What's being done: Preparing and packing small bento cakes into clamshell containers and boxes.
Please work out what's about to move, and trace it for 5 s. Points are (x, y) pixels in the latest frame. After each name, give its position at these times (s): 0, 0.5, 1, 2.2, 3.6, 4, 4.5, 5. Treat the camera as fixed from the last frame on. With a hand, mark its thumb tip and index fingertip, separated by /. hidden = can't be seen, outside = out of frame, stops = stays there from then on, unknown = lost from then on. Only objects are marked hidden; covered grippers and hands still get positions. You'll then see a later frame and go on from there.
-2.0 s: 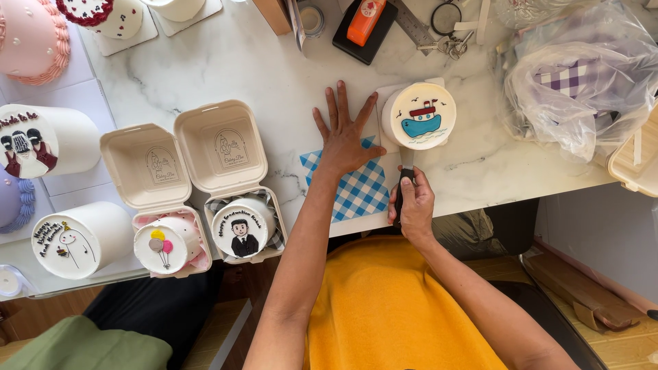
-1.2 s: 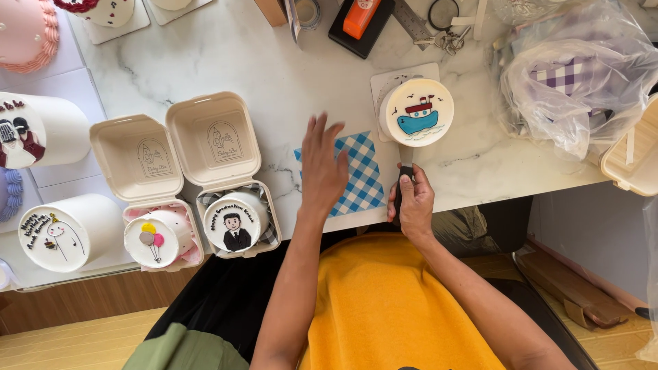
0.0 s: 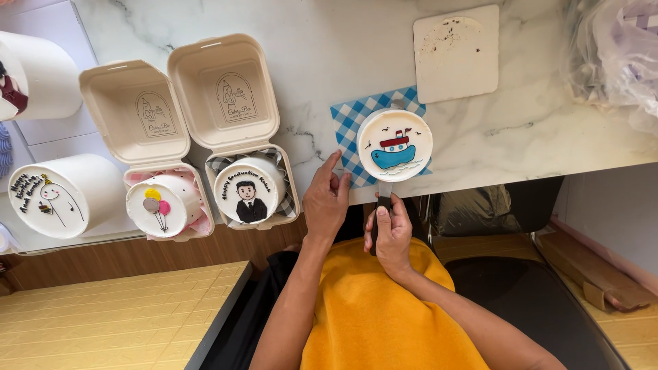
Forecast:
small white cake with boat drawing: (395, 145) (390, 148) (387, 149) (387, 149) (389, 160) (390, 161) (399, 160) (393, 159)
left hand: (349, 176)/(337, 151) (348, 177)/(338, 152) (348, 178)/(339, 153) (348, 178)/(339, 154) (357, 187)/(336, 151) stops

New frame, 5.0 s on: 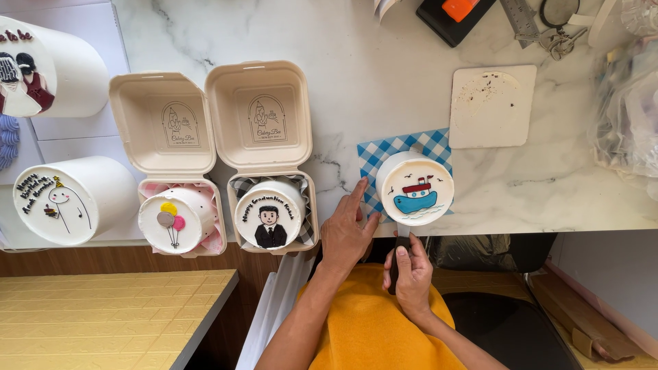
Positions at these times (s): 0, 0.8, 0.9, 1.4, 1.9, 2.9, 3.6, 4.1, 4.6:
small white cake with boat drawing: (414, 189) (414, 188) (415, 190) (414, 202) (401, 200) (416, 189) (416, 189) (426, 186) (418, 187)
blue gingham paper square: (405, 176) (405, 176) (405, 176) (406, 199) (405, 197) (409, 190) stops
offset spatula with black handle: (403, 232) (401, 230) (403, 234) (407, 244) (407, 242) (416, 233) (419, 234) stops
left hand: (380, 218)/(362, 178) (374, 221)/(361, 192) (372, 230)/(364, 208) (356, 240)/(377, 241) (365, 236)/(353, 220) (388, 225)/(365, 181) stops
right hand: (400, 247)/(395, 233) (398, 247)/(396, 230) (400, 249)/(395, 234) (406, 261)/(399, 249) (408, 261)/(401, 246) (418, 251)/(409, 238) (420, 251)/(411, 236) stops

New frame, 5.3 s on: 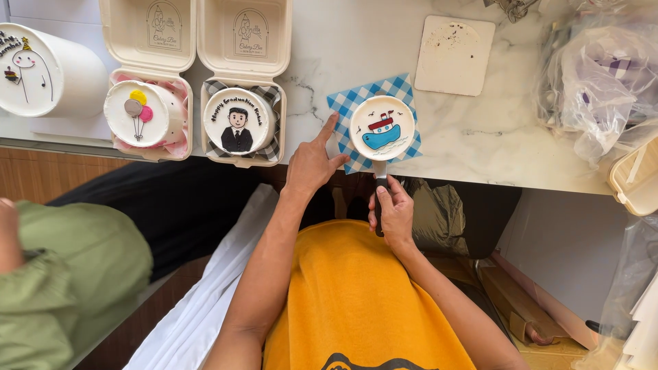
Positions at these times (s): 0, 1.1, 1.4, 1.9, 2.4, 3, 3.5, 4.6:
small white cake with boat drawing: (381, 127) (393, 169) (396, 194) (394, 200) (399, 171) (389, 146) (389, 139) (389, 129)
blue gingham paper square: (374, 123) (383, 160) (386, 183) (381, 188) (383, 157) (379, 136) (378, 129) (379, 115)
offset spatula with black handle: (380, 172) (397, 207) (404, 227) (406, 234) (409, 208) (403, 182) (404, 177) (414, 188)
left hand: (350, 163)/(335, 113) (356, 181)/(371, 179) (365, 182)/(389, 186) (358, 186)/(388, 185) (355, 154)/(390, 150) (350, 135)/(382, 131) (350, 128)/(383, 122) (345, 114)/(378, 108)
right hand: (380, 187)/(375, 174) (398, 223)/(391, 211) (408, 243)/(400, 230) (413, 248)/(408, 229) (417, 224)/(411, 204) (411, 201)/(407, 184) (413, 198)/(408, 181) (429, 225)/(424, 205)

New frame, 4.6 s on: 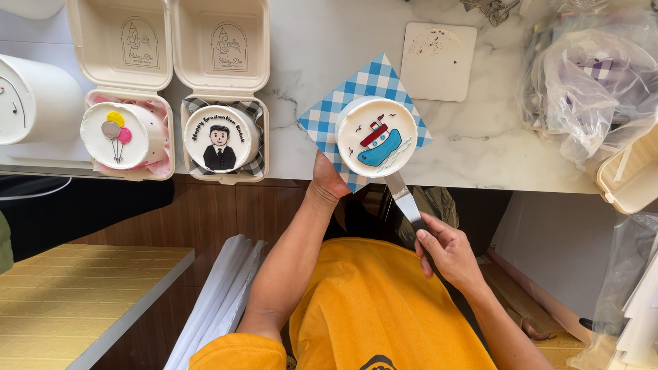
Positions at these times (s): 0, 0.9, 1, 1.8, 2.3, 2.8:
small white cake with boat drawing: (376, 137) (354, 151) (357, 156) (357, 185) (352, 189) (345, 167)
blue gingham paper square: (365, 123) (345, 140) (348, 145) (348, 175) (342, 183) (341, 168)
offset spatula with black handle: (404, 199) (471, 91) (472, 76) (459, 65) stops
left hand: (330, 124)/(364, 116) (315, 137)/(352, 130) (319, 140)/(353, 133) (322, 170)/(353, 163) (315, 179)/(348, 171) (325, 193)/(348, 178)
right hand: (421, 234)/(416, 213) (478, 133)/(488, 116) (478, 113)/(488, 93) (358, 125)/(357, 121) (346, 139)/(344, 136) (342, 124)/(341, 120)

